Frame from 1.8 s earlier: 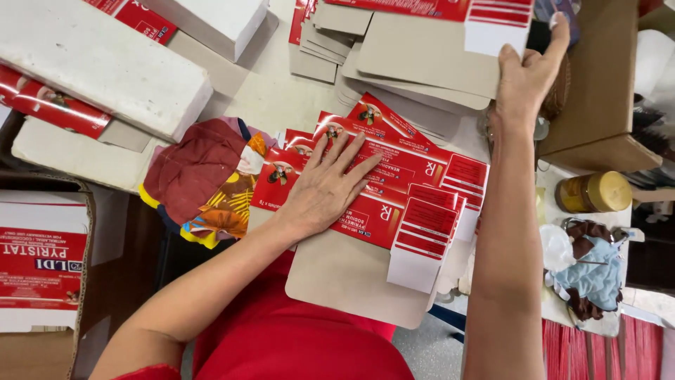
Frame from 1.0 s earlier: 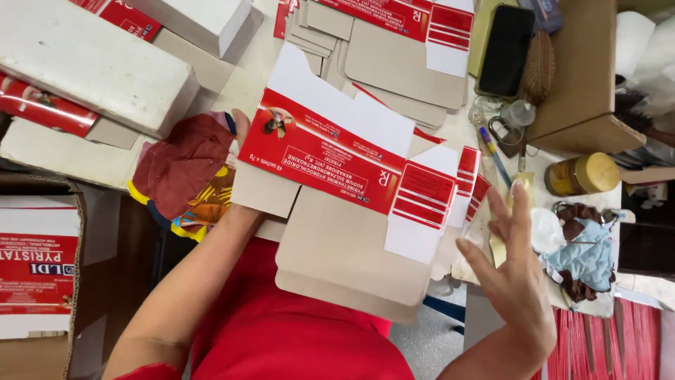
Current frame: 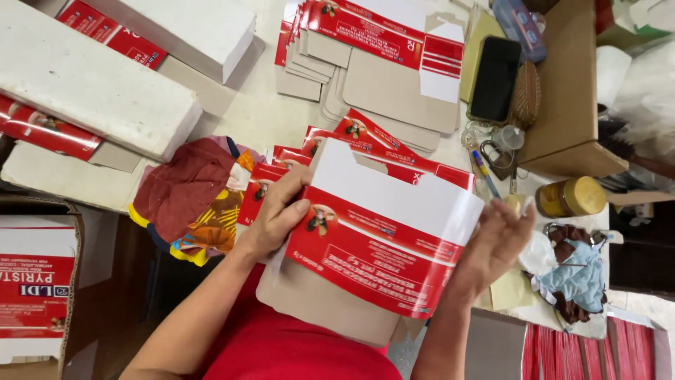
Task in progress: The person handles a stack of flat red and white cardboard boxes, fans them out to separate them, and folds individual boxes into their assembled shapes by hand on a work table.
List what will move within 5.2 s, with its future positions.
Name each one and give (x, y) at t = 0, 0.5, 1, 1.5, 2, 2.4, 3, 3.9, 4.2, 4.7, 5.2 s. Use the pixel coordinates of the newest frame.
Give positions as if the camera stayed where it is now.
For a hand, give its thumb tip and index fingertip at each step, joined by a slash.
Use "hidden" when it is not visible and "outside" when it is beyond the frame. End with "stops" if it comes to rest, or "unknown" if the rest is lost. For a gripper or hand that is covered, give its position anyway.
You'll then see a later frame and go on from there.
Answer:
red and white cardboard box: (374, 237) (341, 223) (348, 224) (354, 233) (364, 233) (367, 231) (369, 231) (356, 237) (363, 249) (375, 262) (376, 263)
left hand: (306, 208)/(317, 192) (262, 163)/(276, 165) (325, 222)/(291, 152) (336, 228)/(314, 166) (337, 225)/(310, 166) (340, 228)/(314, 167) (340, 226)/(311, 170) (348, 215)/(379, 176) (378, 196)/(397, 168) (383, 278)/(373, 271) (395, 253)/(391, 243)
right hand: (495, 218)/(534, 207) (399, 222)/(478, 180) (391, 217)/(468, 179) (407, 222)/(441, 191) (542, 276)/(535, 240) (477, 223)/(479, 202) (474, 208)/(472, 195) (409, 230)/(465, 202) (463, 243)/(523, 237) (399, 224)/(445, 145) (415, 248)/(410, 189)

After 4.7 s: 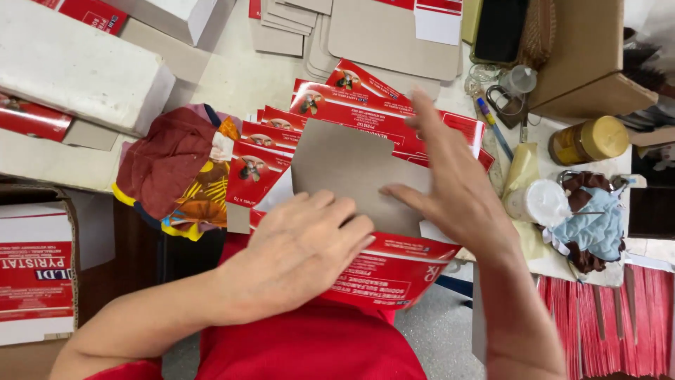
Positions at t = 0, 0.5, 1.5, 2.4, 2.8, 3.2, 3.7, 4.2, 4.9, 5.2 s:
red and white cardboard box: (359, 227) (362, 228) (342, 201) (339, 213) (339, 213) (339, 213) (339, 213) (339, 213) (339, 213) hidden
red and white cardboard box: (385, 23) (385, 23) (385, 23) outside (398, 59) (361, 166) (352, 169) (340, 174) (357, 197) (336, 192)
left hand: (366, 244)/(357, 237) (381, 217)/(376, 205) (345, 156)/(361, 109) (355, 181)/(349, 130) (350, 184)/(341, 135) (321, 198)/(322, 175) (303, 192)/(309, 176) (246, 120)/(272, 96) (274, 157)/(292, 157) (261, 134)/(256, 82)
right hand: (386, 184)/(432, 87) (406, 210)/(398, 144) (398, 144)/(417, 106) (440, 36)/outside (518, 125)/(603, 51) (464, 180)/(531, 73) (384, 136)/(440, 43) (442, 125)/(481, 94) (475, 168)/(495, 135) (383, 181)/(457, 134)

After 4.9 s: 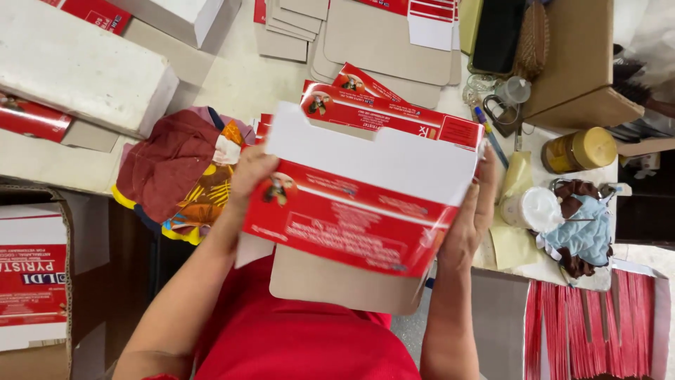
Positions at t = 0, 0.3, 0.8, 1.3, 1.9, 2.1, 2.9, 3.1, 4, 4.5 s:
red and white cardboard box: (359, 206) (338, 200) (355, 206) (359, 208) (358, 208) (358, 206) (363, 209) (360, 209) (350, 205) (347, 207)
left hand: (275, 165)/(292, 164) (264, 143)/(260, 90) (330, 207)/(282, 131) (330, 207)/(295, 137) (332, 208)/(294, 138) (331, 206)/(294, 137) (336, 208)/(299, 139) (333, 206)/(293, 149) (325, 206)/(295, 163) (356, 147)/(398, 97)
right hand: (476, 180)/(494, 147) (384, 190)/(458, 146) (417, 191)/(480, 150) (532, 236)/(528, 212) (542, 249)/(539, 219) (541, 225)/(553, 198) (472, 193)/(466, 184) (493, 173)/(504, 165) (416, 180)/(442, 147) (432, 192)/(501, 176)

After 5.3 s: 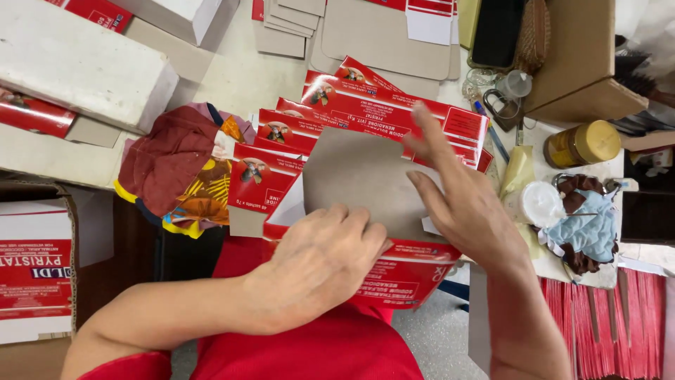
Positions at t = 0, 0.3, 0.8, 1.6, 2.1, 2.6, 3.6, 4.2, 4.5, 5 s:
red and white cardboard box: (364, 227) (365, 225) (369, 234) (330, 210) (343, 196) (345, 216) stops
red and white cardboard box: (378, 23) (378, 23) (378, 23) (378, 23) (378, 23) (378, 23) (445, 62) (333, 176) (329, 191) (361, 198)
left hand: (366, 252)/(362, 245) (379, 239)/(373, 233) (394, 228)/(384, 219) (315, 164)/(308, 164) (335, 144)/(349, 96) (348, 166)/(345, 121) (319, 142)/(323, 111) (207, 101)/(259, 91) (209, 109)/(263, 97) (274, 162)/(307, 139)
right hand: (414, 175)/(430, 102) (376, 184)/(378, 91) (390, 188)/(380, 106) (413, 167)/(443, 131) (417, 143)/(428, 109) (432, 70)/(488, 8) (552, 133)/outside (376, 161)/(410, 104) (374, 171)/(409, 111) (482, 182)/(541, 149)

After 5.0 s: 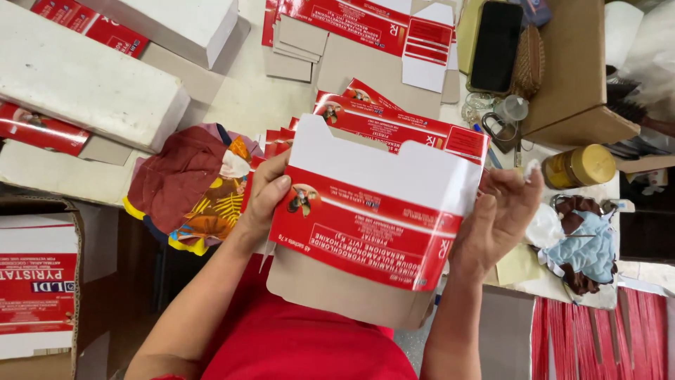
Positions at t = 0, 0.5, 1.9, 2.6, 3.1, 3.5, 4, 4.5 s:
red and white cardboard box: (369, 216) (342, 221) (366, 220) (364, 219) (361, 223) (346, 223) (359, 229) (369, 253)
left hand: (285, 181)/(316, 158) (255, 157)/(274, 140) (333, 217)/(303, 156) (333, 215)/(299, 156) (331, 215)/(290, 181) (324, 221)/(318, 178) (382, 175)/(395, 128) (383, 269)/(379, 261)
right hand: (485, 203)/(539, 172) (393, 216)/(465, 167) (507, 210)/(513, 187) (475, 204)/(464, 194) (326, 169)/(296, 146) (420, 190)/(432, 164) (439, 212)/(475, 179) (431, 206)/(462, 139)

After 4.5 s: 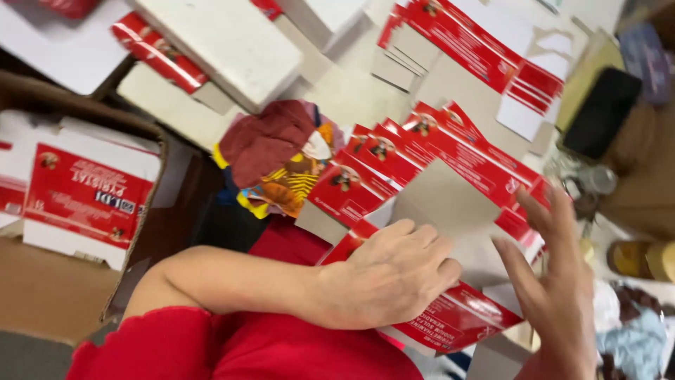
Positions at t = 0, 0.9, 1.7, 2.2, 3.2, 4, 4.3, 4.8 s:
red and white cardboard box: (432, 264) (431, 273) (402, 245) (400, 244) hidden hidden hidden hidden
stack of folded red cardboard boxes: (411, 164) (411, 164) (428, 209) (422, 230) (483, 176) (478, 162) (506, 158) (485, 156)
left hand: (440, 284)/(437, 275) (444, 273)/(434, 263) (406, 235)/(448, 165) (407, 247)/(434, 181) (451, 232)/(582, 114) (462, 184)/(479, 122) (398, 152)/(439, 70) (395, 163)/(401, 21)
right hand: (499, 239)/(557, 183) (575, 260)/(595, 188) (474, 169)/(507, 128) (450, 261)/(490, 181) (538, 245)/(670, 132) (530, 233)/(644, 129) (545, 229)/outside (520, 261)/outside

